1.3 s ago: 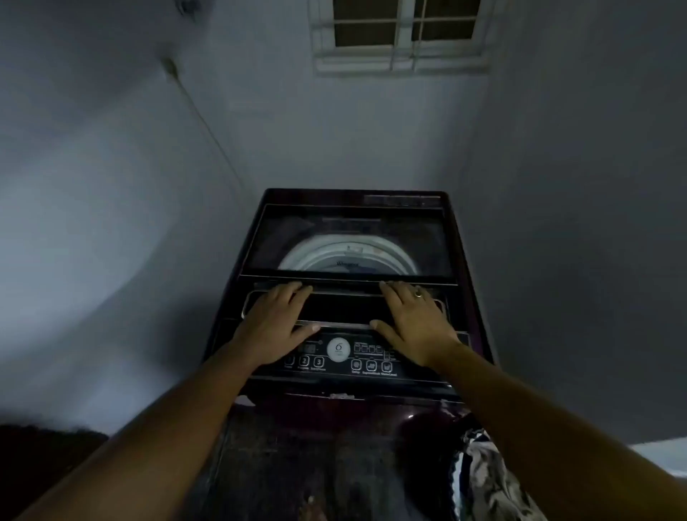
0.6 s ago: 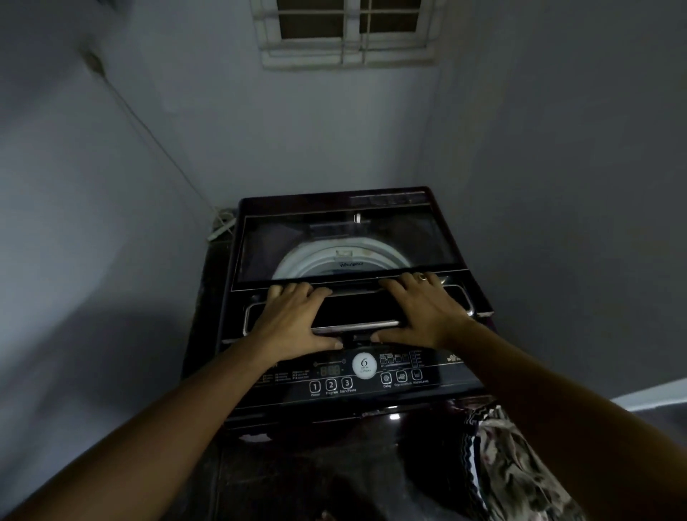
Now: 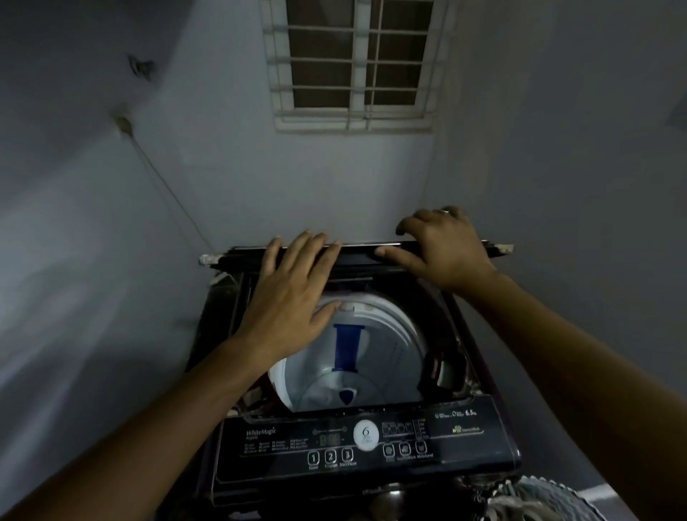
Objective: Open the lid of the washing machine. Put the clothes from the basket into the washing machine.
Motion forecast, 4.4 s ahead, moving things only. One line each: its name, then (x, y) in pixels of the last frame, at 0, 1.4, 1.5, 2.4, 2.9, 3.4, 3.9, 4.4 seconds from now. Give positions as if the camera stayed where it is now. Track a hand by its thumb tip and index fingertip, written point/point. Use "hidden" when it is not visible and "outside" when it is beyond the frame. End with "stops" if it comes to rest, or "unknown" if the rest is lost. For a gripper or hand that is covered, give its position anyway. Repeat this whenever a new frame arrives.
glass washing machine lid: (352, 261) (351, 197) (351, 197) (349, 197) (329, 195) stops
beige garment: (521, 509) (521, 509) (521, 509) (521, 509) (521, 509) (521, 509) (521, 509) outside
left hand: (341, 295)/(332, 241) (333, 171)/(312, 123) (333, 170)/(312, 124) (332, 206)/(314, 158) (335, 334)/(320, 288) (436, 386)/(423, 334) (626, 505)/(608, 451) outside/(540, 509)
right hand: (382, 248)/(405, 233) (387, 154)/(383, 124) (384, 153)/(381, 124) (391, 190)/(389, 163) (415, 330)/(418, 302) (507, 403)/(515, 378) (630, 517)/(632, 496) outside

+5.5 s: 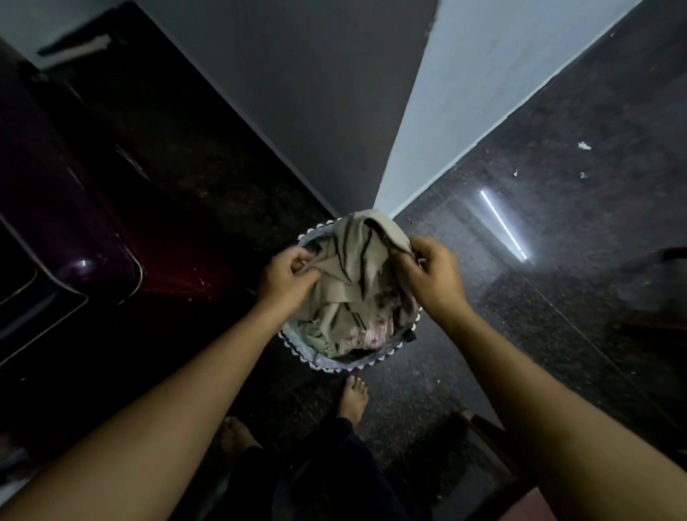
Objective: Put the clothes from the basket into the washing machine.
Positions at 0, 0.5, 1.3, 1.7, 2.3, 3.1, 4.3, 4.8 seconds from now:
beige garment: (356, 277) (365, 242) hidden hidden outside outside hidden hidden
pink striped floral garment: (370, 334) (370, 334) (370, 334) (370, 334) (370, 334) (370, 334) (370, 334) (349, 293)
left hand: (317, 271)/(316, 262) (369, 301)/(333, 213) unknown
right hand: (398, 249)/(398, 260) (415, 208)/(409, 239) unknown

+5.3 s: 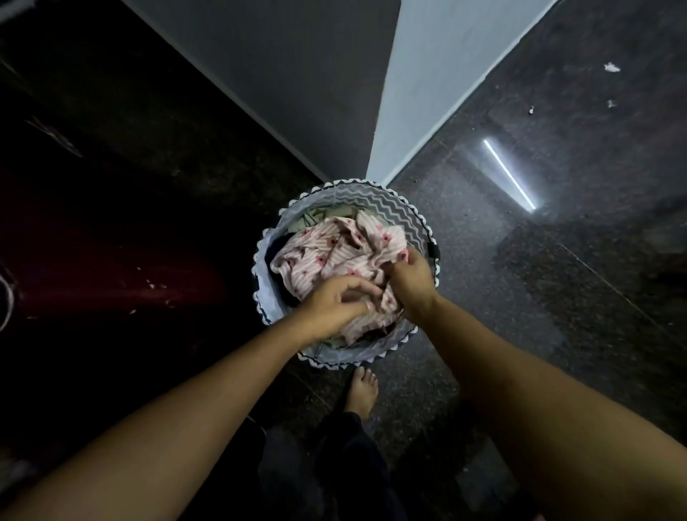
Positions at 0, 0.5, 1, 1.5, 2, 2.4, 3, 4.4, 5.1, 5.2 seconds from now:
pink striped floral garment: (343, 263) (373, 258) (325, 262) (339, 189) hidden hidden hidden outside hidden hidden
left hand: (369, 307)/(378, 294) (338, 257)/(328, 241) (296, 229)/(337, 235) (247, 211)/(259, 196) unknown
right hand: (383, 272)/(378, 255) (383, 202)/(344, 215) (379, 312)/(396, 240) (431, 172)/(392, 164) unknown

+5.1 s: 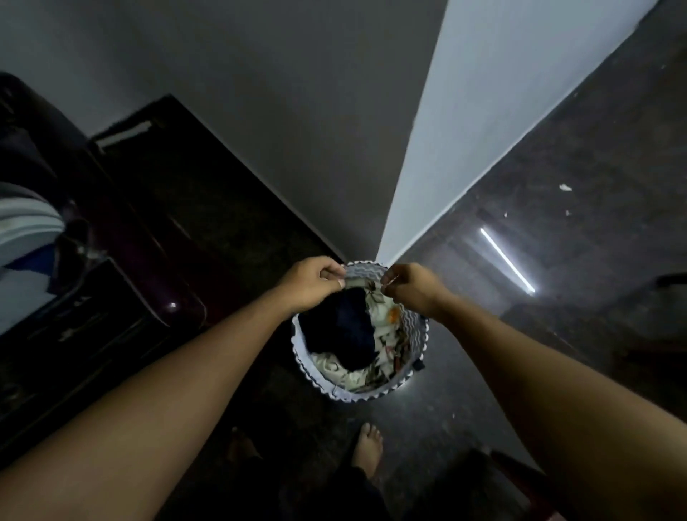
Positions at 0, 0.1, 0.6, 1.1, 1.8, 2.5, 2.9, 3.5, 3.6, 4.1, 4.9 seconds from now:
navy blue garment: (339, 325) (339, 325) (345, 323) (352, 318) (384, 279) (374, 259) (345, 158) outside outside outside (95, 291)
left hand: (342, 285)/(344, 278) (346, 299)/(347, 292) (345, 326)/(337, 312) (329, 295)/(331, 295) (379, 324)/(374, 303) (377, 205)/(380, 174) outside outside outside outside (4, 322)/(2, 295)
right hand: (383, 292)/(384, 291) (387, 303)/(388, 302) (358, 344)/(367, 316) (369, 311)/(371, 306) (391, 263)/(376, 263) (382, 360)/(382, 287) (370, 186)/(386, 168) unknown

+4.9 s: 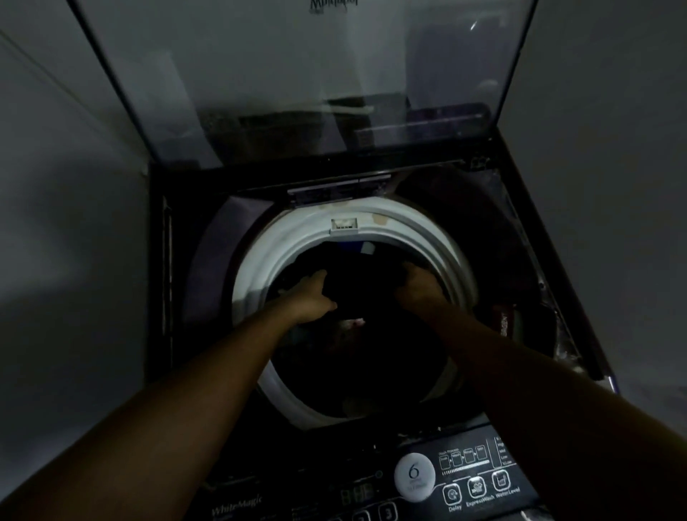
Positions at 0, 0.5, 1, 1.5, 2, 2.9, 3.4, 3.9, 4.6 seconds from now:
pale green printed sheet: outside outside outside outside outside (636, 487) outside outside outside
left hand: (337, 304)/(326, 269) (356, 272)/(352, 239) (642, 262)/(638, 226) outside (572, 460)/(567, 445) (557, 417)/(514, 408) (616, 455)/(601, 438) (584, 432)/(565, 413) (668, 480)/(660, 459)
right hand: (397, 283)/(398, 269) (408, 258)/(405, 249) outside outside (610, 475)/(605, 455) (603, 487)/(618, 494) (634, 484)/(648, 463) (670, 490)/(661, 491) outside

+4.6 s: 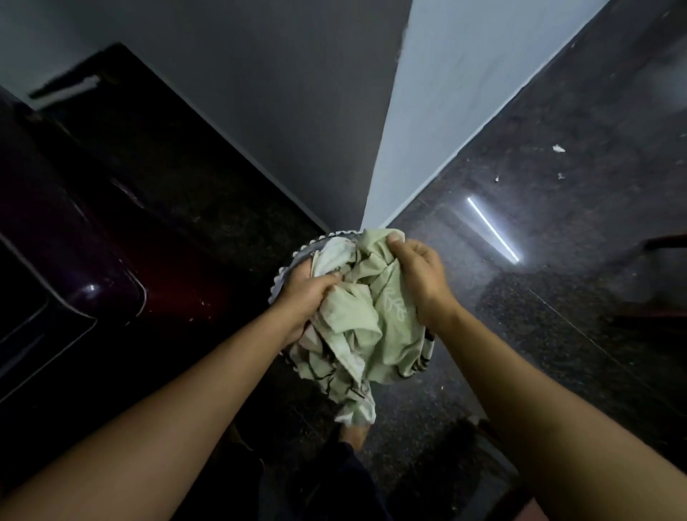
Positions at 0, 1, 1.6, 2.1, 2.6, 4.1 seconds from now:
pale green printed sheet: (360, 317) (347, 291) (363, 318) (376, 215) hidden hidden
left hand: (339, 274)/(338, 259) (277, 281)/(253, 265) (402, 253)/(372, 209) outside unknown
right hand: (389, 235)/(383, 256) (398, 264)/(385, 260) (392, 181)/(411, 211) (384, 291)/(473, 149) (290, 171)/(299, 135) unknown

